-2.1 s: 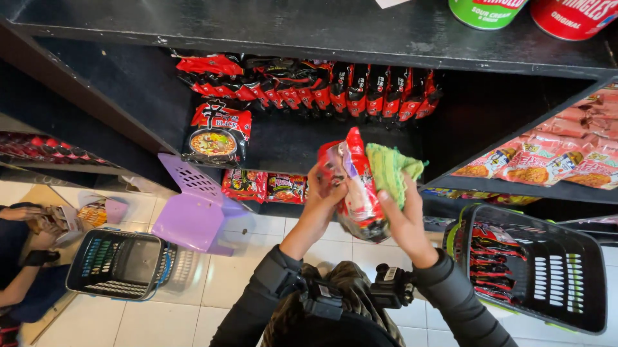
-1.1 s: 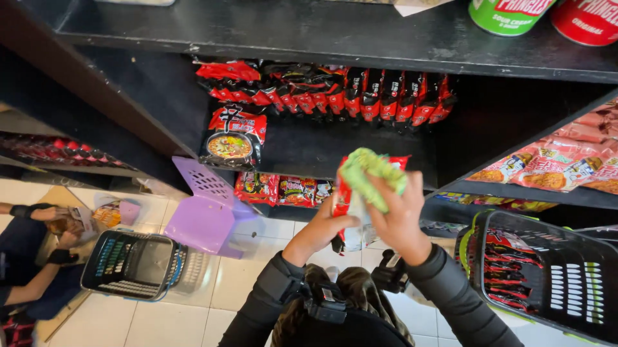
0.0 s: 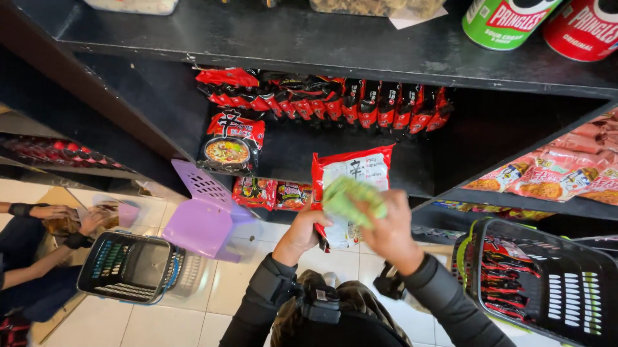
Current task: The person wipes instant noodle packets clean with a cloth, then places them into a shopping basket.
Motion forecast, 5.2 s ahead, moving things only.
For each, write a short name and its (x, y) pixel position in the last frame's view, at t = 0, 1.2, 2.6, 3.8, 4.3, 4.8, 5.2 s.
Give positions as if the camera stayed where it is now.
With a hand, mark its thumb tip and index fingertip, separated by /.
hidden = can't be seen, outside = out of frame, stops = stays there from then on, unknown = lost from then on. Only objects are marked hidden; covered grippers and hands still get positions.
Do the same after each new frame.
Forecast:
green cleaning cloth: (353, 200) (335, 224) (413, 192) (474, 332) (498, 318) (528, 312) (522, 287)
red Shin Ramyun packet: (351, 191) (340, 184) (370, 198) (475, 290) (514, 285) (533, 269) (517, 250)
left hand: (324, 205)/(338, 187) (308, 188)/(332, 185) (343, 206)/(329, 188) (434, 277)/(435, 257) (471, 280)/(466, 259) (481, 275)/(476, 248) (468, 262)/(464, 241)
right hand: (364, 218)/(349, 195) (350, 240)/(333, 225) (398, 204)/(400, 190) (493, 319)/(479, 310) (522, 306)/(504, 305) (545, 297)/(526, 293) (527, 271)/(517, 269)

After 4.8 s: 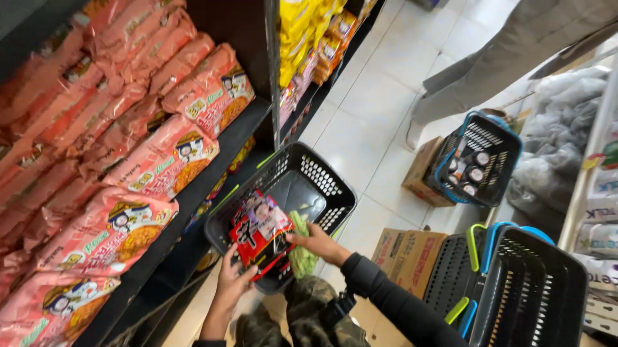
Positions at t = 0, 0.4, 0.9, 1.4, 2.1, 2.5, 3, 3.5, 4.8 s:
green cleaning cloth: (301, 249) (284, 230) (283, 217) (299, 236) (179, 324) outside outside outside outside
red Shin Ramyun packet: (261, 229) (243, 222) (236, 211) (219, 233) stops
left hand: (255, 268)/(235, 245) (248, 256)/(231, 241) (253, 246)/(244, 235) (225, 291)/(223, 284) outside outside outside outside outside
right hand: (289, 236)/(293, 224) (268, 223)/(272, 216) (271, 207)/(276, 208) (290, 234)/(292, 228) (175, 326)/(172, 305) outside outside outside outside

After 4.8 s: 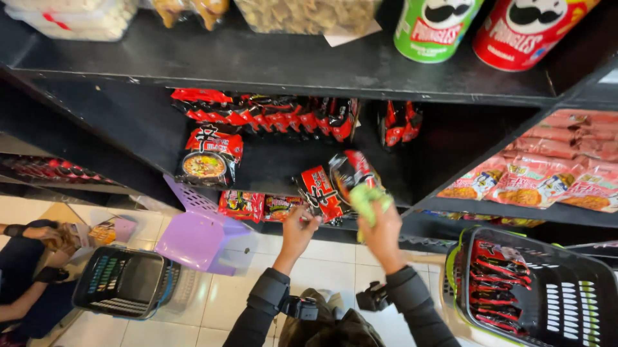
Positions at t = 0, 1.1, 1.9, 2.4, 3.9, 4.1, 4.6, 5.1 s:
green cleaning cloth: (368, 202) (346, 178) (382, 187) (366, 201) (321, 229) (343, 206) (324, 232) (338, 221)
black and red Shin Black packet: (353, 173) (346, 178) (353, 186) (371, 194) (361, 204) (348, 221) (341, 193) (327, 199)
black and red Shin Black packet: (320, 193) (307, 176) (312, 180) stops
left hand: (318, 217)/(311, 218) (316, 204)/(310, 202) (347, 189)/(346, 176) (363, 220)/(365, 193) (347, 241)/(353, 220) (344, 238)/(346, 214) (329, 224)/(333, 212) (323, 228)/(323, 209)
right hand: (362, 214)/(371, 196) (337, 194)/(347, 173) (371, 193)/(384, 179) (355, 221)/(359, 192) (327, 246)/(319, 225) (344, 225)/(341, 202) (325, 255)/(320, 230) (338, 236)/(339, 216)

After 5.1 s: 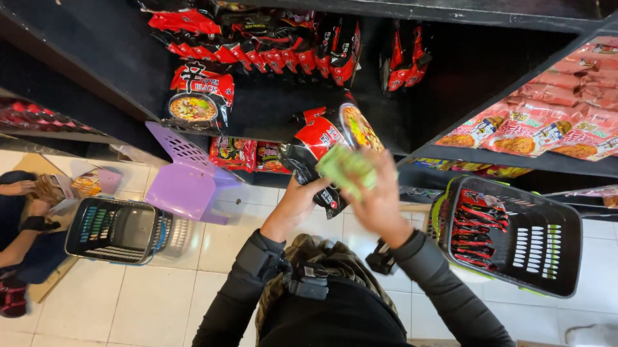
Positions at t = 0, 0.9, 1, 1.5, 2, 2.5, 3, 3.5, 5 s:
green cleaning cloth: (348, 171) (396, 195) (393, 183) (338, 200) (352, 173) (382, 165) (368, 177) (396, 185) (483, 295)
black and red Shin Black packet: (333, 149) (344, 180) (343, 173) (324, 162) (329, 200) (333, 193) (345, 170) (359, 170) (456, 264)
left hand: (329, 179)/(329, 161) (320, 184)/(317, 167) (319, 169)/(301, 139) (312, 183)/(315, 156) (327, 220)/(320, 173) (322, 219)/(330, 168) (324, 177)/(326, 160) (334, 168)/(346, 156) (444, 248)/(436, 243)
right hand: (347, 186)/(349, 164) (367, 203)/(366, 178) (362, 200)/(372, 175) (332, 226)/(328, 193) (340, 185)/(344, 159) (367, 177)/(373, 153) (362, 190)/(368, 165) (389, 198)/(390, 174) (479, 282)/(480, 283)

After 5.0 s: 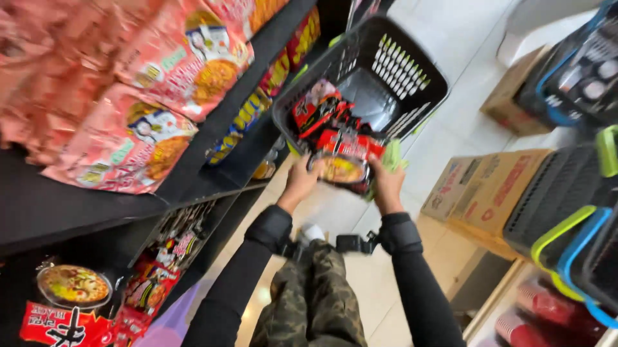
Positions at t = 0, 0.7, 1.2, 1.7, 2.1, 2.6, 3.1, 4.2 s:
green cleaning cloth: (390, 159) (356, 184) hidden hidden hidden (364, 232) (391, 235) outside
black and red Shin Black packet: (346, 159) (291, 261) stops
black and red Shin Black packet: (66, 307) (66, 307) (66, 307) (66, 307) (66, 307) (66, 307) (66, 307) (116, 320)
black shopping basket with green handles: (362, 96) (369, 94) (373, 97) (381, 106) (372, 118) (326, 153) (341, 181) (341, 181)
left hand: (322, 162)/(316, 161) (326, 144)/(303, 131) (323, 140)/(309, 135) (321, 154)/(309, 136) (313, 180)/(298, 159) (276, 221)/(262, 209) (244, 246)/(238, 242) outside
right hand: (373, 155)/(378, 150) (357, 175)/(360, 167) (329, 199)/(336, 186) (334, 203)/(337, 190) (330, 220)/(330, 208) (358, 219)/(355, 207) (390, 233)/(398, 210) outside

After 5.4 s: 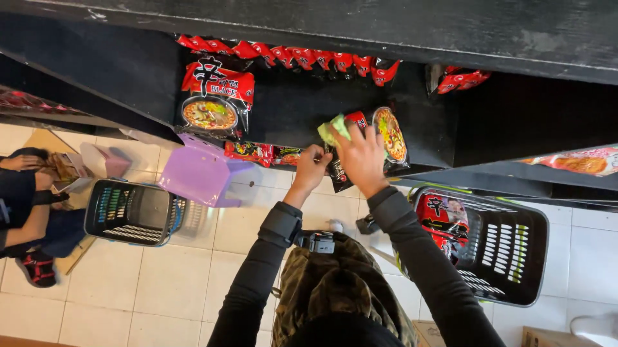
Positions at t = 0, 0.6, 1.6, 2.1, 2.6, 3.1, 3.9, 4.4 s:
green cleaning cloth: (335, 131) (333, 130) (369, 139) (433, 142) (453, 144) (450, 147) (351, 135) (385, 105)
black and red Shin Black packet: (369, 145) (374, 143) (356, 144) (357, 114) (394, 127) (384, 115) (375, 120) (363, 128)
left hand: (330, 154)/(325, 157) (330, 157)/(327, 161) (331, 157)/(326, 159) (346, 122)/(342, 115) (383, 156)/(389, 146) (351, 130)/(353, 122) (338, 148)/(336, 149) (338, 149)/(335, 150)
right hand: (337, 143)/(331, 125) (336, 146)/(327, 128) (371, 155)/(370, 136) (426, 145)/(435, 133) (447, 143)/(455, 133) (442, 150)/(450, 139) (350, 151)/(347, 130) (387, 122)/(387, 96)

